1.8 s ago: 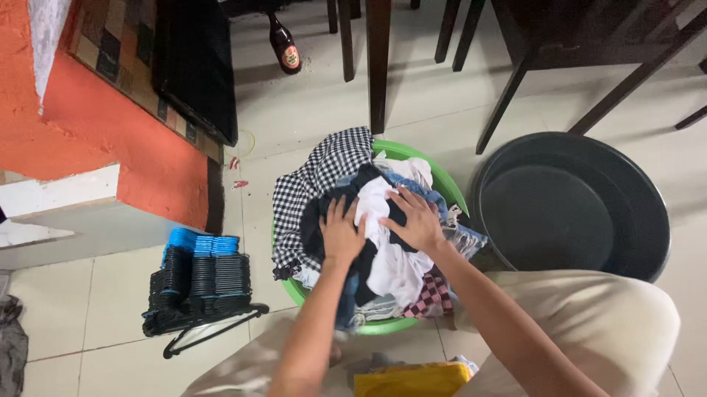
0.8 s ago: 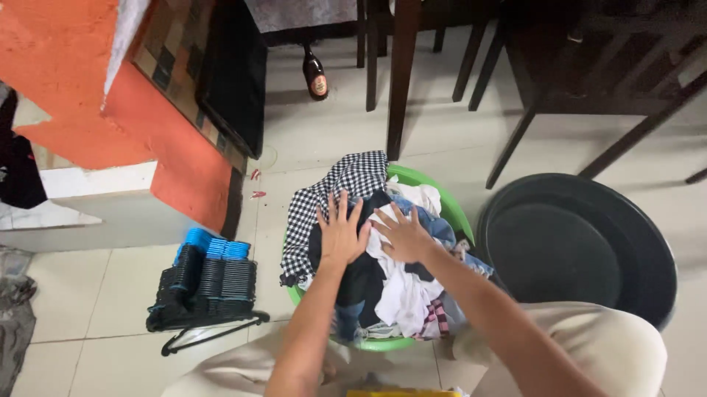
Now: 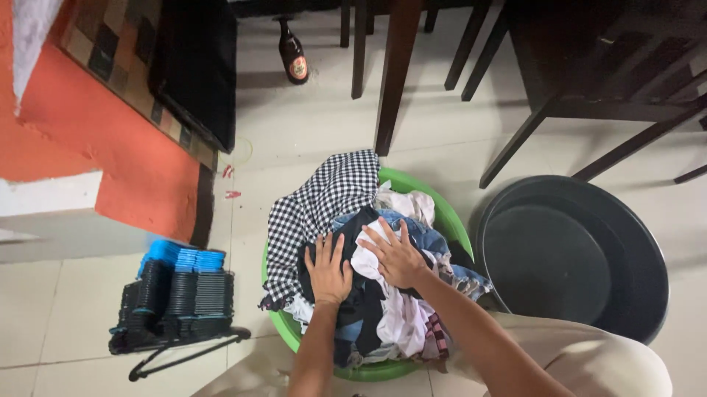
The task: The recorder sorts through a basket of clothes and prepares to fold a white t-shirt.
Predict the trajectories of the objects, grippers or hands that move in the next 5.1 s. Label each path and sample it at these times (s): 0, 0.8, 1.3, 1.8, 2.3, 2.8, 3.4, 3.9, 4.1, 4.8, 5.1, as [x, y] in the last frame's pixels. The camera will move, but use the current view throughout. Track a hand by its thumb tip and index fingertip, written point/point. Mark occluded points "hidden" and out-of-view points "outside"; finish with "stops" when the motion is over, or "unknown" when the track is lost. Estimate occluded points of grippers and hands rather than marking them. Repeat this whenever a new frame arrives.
white t-shirt with black sleeves and pocket: [395, 292] [395, 292] [395, 292] [401, 270] [372, 243] [371, 234] [353, 226] stops
left hand: [347, 262]/[340, 234] [369, 250]/[367, 221] [389, 268]/[395, 253] [348, 217]/[360, 211] [194, 219]/[204, 208] [340, 267]/[336, 234] [342, 280]/[368, 255] [343, 292]/[363, 256] [342, 293]/[363, 255] [358, 309]/[384, 276] [359, 308]/[383, 273]
right hand: [380, 268]/[359, 239] [420, 258]/[418, 243] [442, 249]/[447, 238] [440, 247]/[438, 228] [507, 172]/[498, 174] [425, 219]/[443, 176] [409, 267]/[419, 231] [398, 267]/[390, 243] [394, 250]/[396, 247] [380, 262]/[381, 250] [380, 253]/[381, 250]

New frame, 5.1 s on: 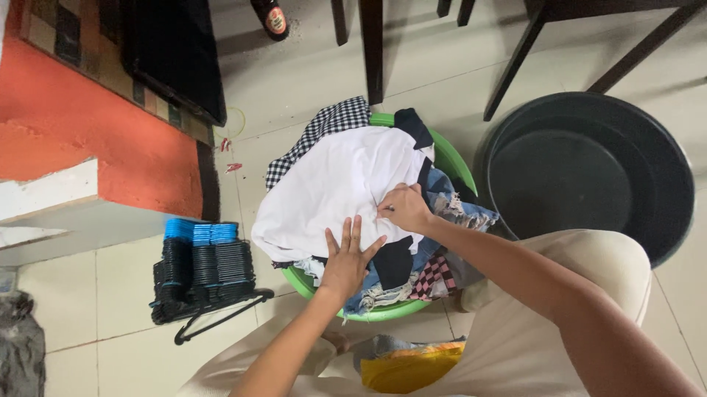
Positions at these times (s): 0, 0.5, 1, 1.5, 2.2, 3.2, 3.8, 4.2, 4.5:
left hand: [366, 272]/[385, 235] [366, 272]/[384, 233] [366, 272]/[384, 231] [365, 272]/[384, 231] [364, 271]/[384, 231] [367, 240]/[368, 222] [374, 234]/[379, 203] [372, 240]/[368, 205] [373, 238]/[371, 200]
right hand: [382, 215]/[382, 212] [403, 190]/[402, 190] [385, 212]/[382, 206] [388, 212]/[386, 206] [378, 209]/[384, 208] [383, 219]/[386, 194] [383, 224]/[393, 205] [390, 225]/[390, 209] [386, 217]/[386, 208]

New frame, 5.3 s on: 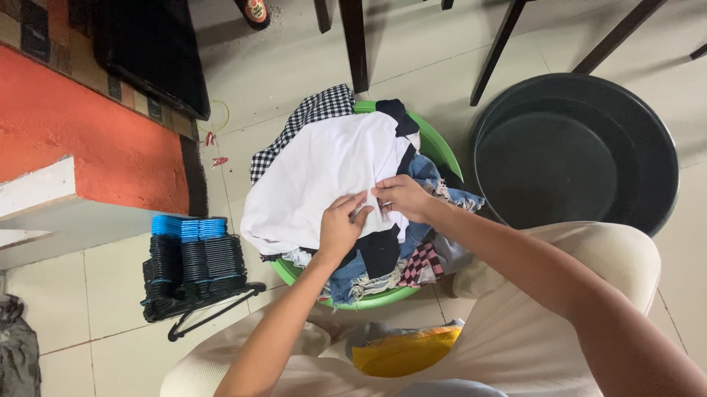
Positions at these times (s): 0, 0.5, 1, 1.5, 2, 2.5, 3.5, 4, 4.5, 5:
white t-shirt with black sleeves and pocket: [331, 180] [331, 181] [329, 181] [328, 185] [346, 177] [337, 177] [333, 177] [336, 179] [323, 186] [351, 196]
left hand: [371, 209]/[366, 192] [367, 203]/[363, 194] [365, 205]/[364, 204] [352, 200]/[358, 198] [286, 200]/[293, 182] [345, 223]/[354, 214] [335, 213]/[338, 201] [351, 234]/[361, 210] [368, 219]/[406, 191] [319, 135]/[318, 124]
right hand: [374, 191]/[372, 195] [371, 197]/[370, 202] [373, 196]/[372, 201] [375, 196]/[375, 200] [382, 196]/[390, 199] [390, 198]/[406, 187] [401, 156]/[402, 158] [411, 157]/[427, 156] [390, 253]/[406, 240] [414, 203]/[413, 176]

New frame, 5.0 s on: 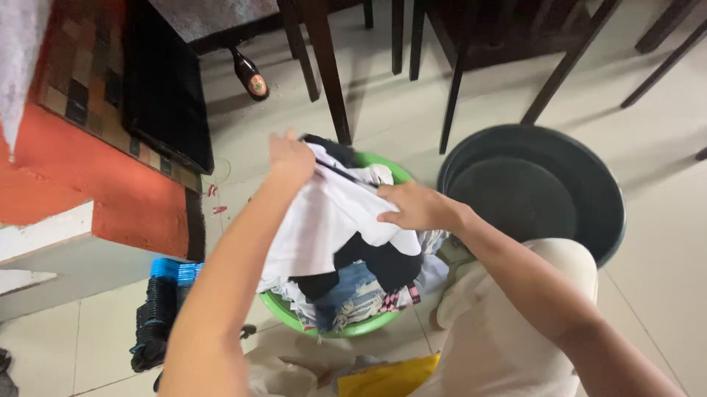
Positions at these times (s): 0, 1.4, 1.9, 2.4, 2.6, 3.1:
white t-shirt with black sleeves and pocket: [331, 221] [326, 241] [330, 241] [324, 243] [324, 226] [324, 227]
left hand: [306, 172]/[305, 163] [235, 227]/[258, 207] [225, 197]/[219, 185] [206, 197]/[193, 170] [216, 182]/[187, 159] [229, 212]/[216, 173]
right hand: [382, 221]/[381, 200] [424, 137]/[397, 113] [390, 148]/[397, 124] [387, 164]/[374, 165] [377, 100]/[357, 111] [437, 76]/[424, 61]

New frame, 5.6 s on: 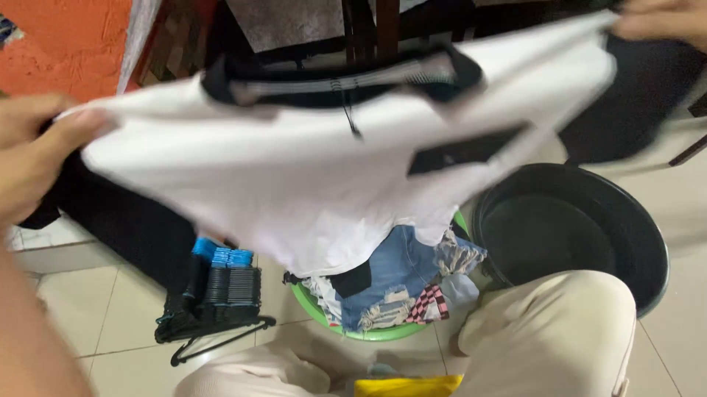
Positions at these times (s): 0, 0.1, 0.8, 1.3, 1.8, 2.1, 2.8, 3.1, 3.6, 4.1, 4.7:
white t-shirt with black sleeves and pocket: [337, 165] [331, 175] [380, 250] [381, 237] [369, 235] stops
left hand: [104, 113]/[100, 126] [91, 126]/[99, 138] [286, 192]/[277, 193] [284, 185]/[270, 196] [324, 179]/[318, 163] [308, 197]/[298, 189] [356, 212]/[343, 192] [310, 230]/[293, 213] [353, 220]/[338, 196] [350, 265]/[317, 241] [360, 262]/[328, 235]

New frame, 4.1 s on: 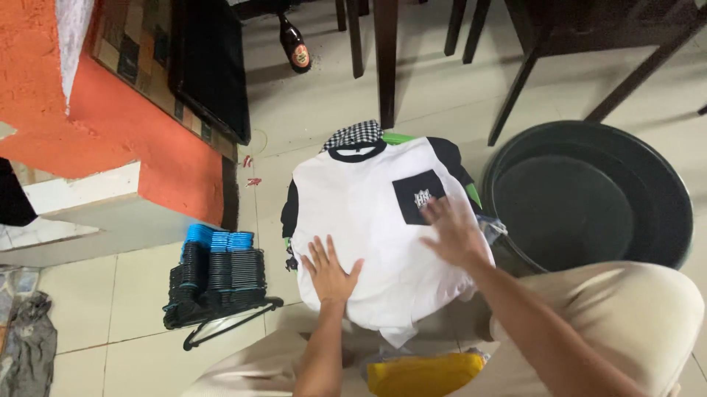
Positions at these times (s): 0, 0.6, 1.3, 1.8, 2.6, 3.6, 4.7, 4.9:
left hand: [362, 259]/[326, 236] [372, 256]/[337, 230] [306, 254]/[282, 243] [309, 248]/[296, 233] [310, 249]/[297, 234] [310, 251]/[297, 235] [292, 247]/[275, 236] [308, 215]/[301, 204]
right hand: [420, 238]/[425, 204] [392, 246]/[397, 212] [462, 199]/[494, 178] [446, 203]/[458, 183] [443, 204]/[454, 184] [444, 204]/[455, 184] [455, 191]/[474, 175] [414, 203]/[410, 193]

